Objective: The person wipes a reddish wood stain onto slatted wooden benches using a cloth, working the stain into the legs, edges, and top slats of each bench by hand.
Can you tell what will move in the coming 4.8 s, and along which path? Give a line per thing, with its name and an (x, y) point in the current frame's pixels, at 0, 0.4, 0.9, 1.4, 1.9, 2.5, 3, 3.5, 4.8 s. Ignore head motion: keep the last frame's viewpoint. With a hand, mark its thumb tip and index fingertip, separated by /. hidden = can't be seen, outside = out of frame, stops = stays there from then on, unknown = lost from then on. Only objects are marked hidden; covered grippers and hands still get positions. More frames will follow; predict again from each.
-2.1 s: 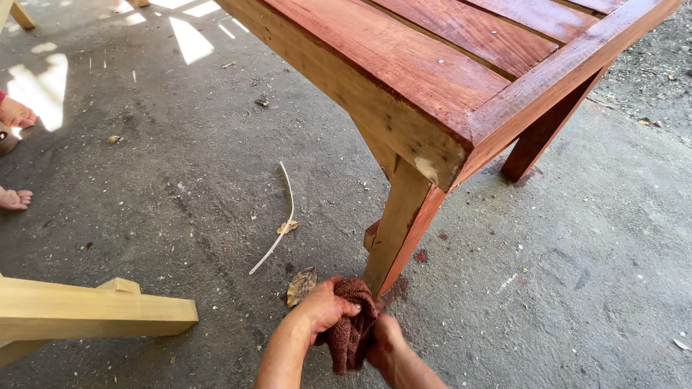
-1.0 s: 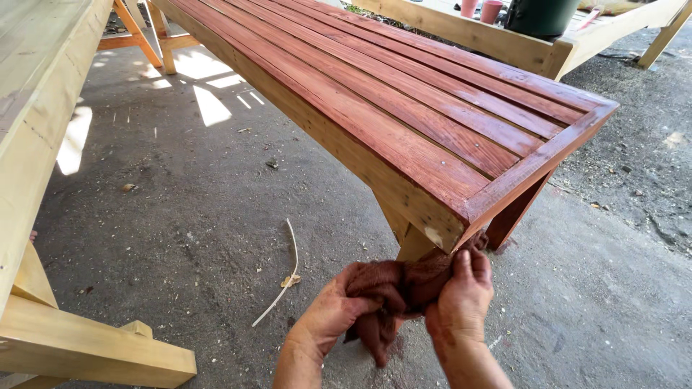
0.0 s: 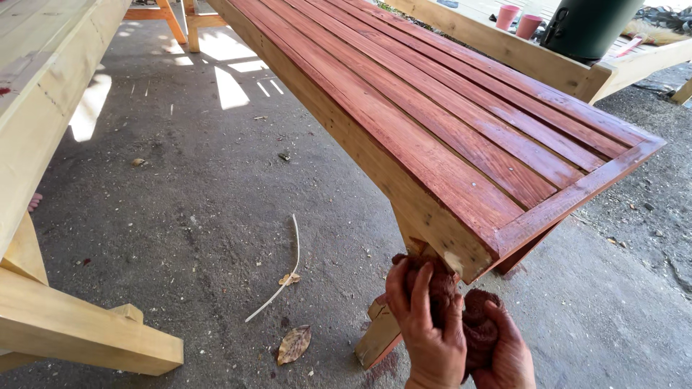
reddish-brown staining cloth: (467, 316) (468, 333) (471, 335) (473, 324) (470, 325) (477, 314) (464, 340) (462, 343) (451, 361)
left hand: (457, 291)/(426, 262) (427, 272)/(387, 247) (440, 276)/(435, 253) (436, 266)/(431, 253) (419, 250)/(413, 248) (431, 266)/(424, 256) (408, 288)/(406, 276) (393, 305)/(387, 295) (375, 338)/(372, 330)
right hand: (490, 306)/(473, 296) (507, 309)/(491, 300) (488, 303)/(473, 294) (489, 293)/(482, 287) (492, 294)/(484, 288) (497, 294)/(488, 286) (485, 304)/(478, 298) (484, 302)/(477, 299) (468, 319)/(462, 315)

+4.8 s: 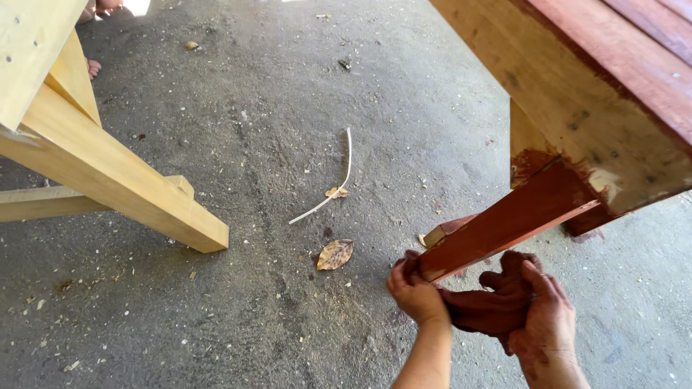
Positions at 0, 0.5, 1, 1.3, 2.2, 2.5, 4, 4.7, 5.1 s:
reddish-brown staining cloth: (494, 305) (503, 305) (503, 302) (499, 303) (495, 300) (503, 298) (481, 310) (551, 300) (514, 312)
left hand: (413, 267)/(411, 258) (439, 258)/(442, 250) (437, 244)/(439, 239) (426, 233)/(424, 224) (436, 242)/(437, 230) (457, 222)/(471, 208) (405, 270)/(401, 255) (465, 257)/(466, 244) (421, 262)/(421, 254)
right hand: (531, 268)/(522, 263) (536, 270)/(526, 264) (539, 270)/(528, 265) (538, 266)/(526, 260) (528, 264)/(517, 256) (542, 265)/(531, 257) (513, 275)/(503, 269) (595, 272)/(571, 262) (558, 276)/(543, 270)

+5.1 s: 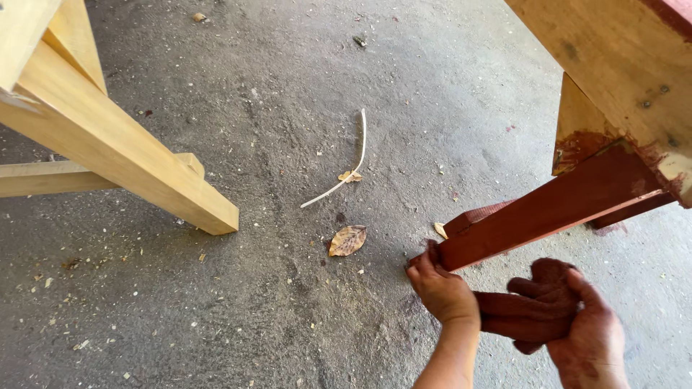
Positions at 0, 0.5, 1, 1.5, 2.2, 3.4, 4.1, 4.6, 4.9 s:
reddish-brown staining cloth: (530, 309) (514, 313) (592, 272) (591, 269) (578, 264) (615, 264) (610, 251) (619, 244) (589, 251)
left hand: (435, 255)/(434, 247) (428, 271)/(418, 254) (567, 204)/(568, 156) (603, 259)/(573, 242) (568, 201)/(548, 188) (634, 164)/(660, 144) (643, 102)/(671, 78) (669, 195)/outside (552, 223)/(584, 210)
right hand: (578, 274)/(562, 267) (569, 284)/(550, 284) (606, 256)/(585, 240) (618, 267)/(598, 254) (627, 255)/(607, 239) (634, 253)/(604, 232) (650, 229)/(627, 210) (622, 244)/(598, 223) (645, 235)/(625, 218)

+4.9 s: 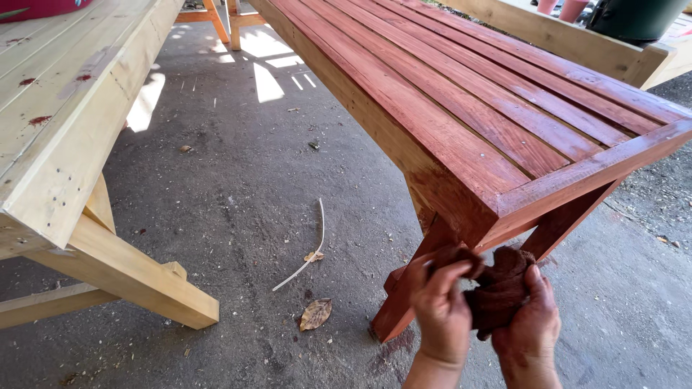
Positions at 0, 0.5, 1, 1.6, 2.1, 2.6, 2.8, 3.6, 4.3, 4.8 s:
reddish-brown staining cloth: (494, 289) (434, 275) (408, 328) (496, 329) (461, 363) (509, 323) (513, 296) (418, 211) (422, 242) (424, 276)
left hand: (454, 272)/(466, 258) (398, 259)/(399, 251) (379, 304)/(377, 294) (426, 287)/(425, 273) (379, 333)/(372, 320) (448, 281)/(435, 264) (436, 226)/(430, 213) (423, 197)/(376, 181) (399, 216)/(344, 188) (399, 250)/(371, 238)
right hand: (537, 268)/(523, 256) (482, 251)/(486, 248) (434, 308)/(435, 307) (542, 307)/(539, 303) (509, 327)/(503, 326) (565, 299)/(542, 287) (618, 286)/(598, 266) (522, 83)/(488, 96) (514, 112)/(480, 137) (542, 153)/(510, 173)

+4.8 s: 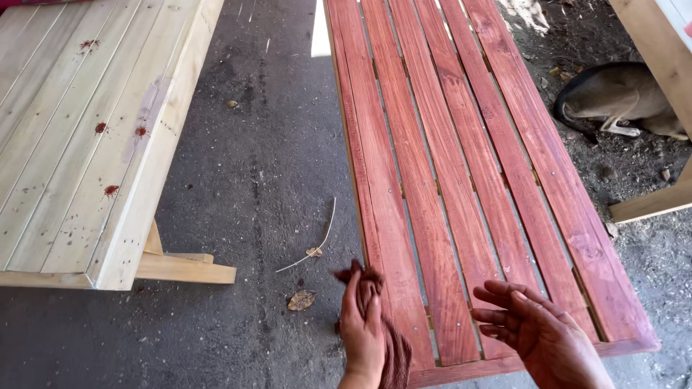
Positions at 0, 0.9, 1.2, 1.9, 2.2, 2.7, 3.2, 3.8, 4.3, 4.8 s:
reddish-brown staining cloth: (384, 330) (366, 202) (361, 165) (373, 216) (362, 189) (367, 203) (485, 180) (456, 259) (434, 352) (471, 358)
left hand: (374, 300)/(358, 278) (365, 184)/(354, 177) (365, 157)/(352, 148) (358, 190)/(352, 190) (350, 162)/(345, 160) (355, 182)/(350, 186) (471, 147)/(463, 149) (457, 233)/(469, 236) (442, 308)/(441, 295) (505, 316)/(510, 303)
right hand: (520, 293)/(489, 286) (447, 208)/(426, 210) (456, 214)/(437, 214) (468, 200)/(448, 202) (448, 158)/(429, 162) (480, 161)/(459, 163) (547, 226)/(524, 224) (454, 256)/(465, 262) (455, 362)/(464, 368) (488, 363)/(477, 357)

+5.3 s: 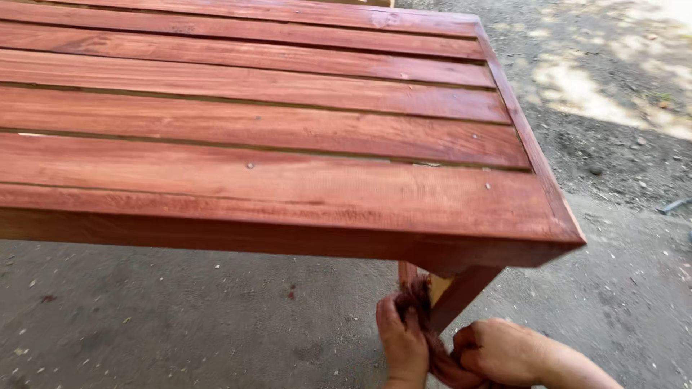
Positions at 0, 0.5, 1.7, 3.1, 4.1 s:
reddish-brown staining cloth: (438, 346) (476, 345) (513, 366) (518, 379) (458, 381)
left hand: (410, 305)/(399, 293) (419, 252)/(421, 241) (451, 276)/(438, 253) (467, 297)/(471, 282) (402, 306)/(407, 303)
right hand: (471, 361)/(470, 366) (478, 353)/(467, 352) (529, 346)/(513, 340) (538, 347)/(520, 342) (478, 356)/(470, 360)

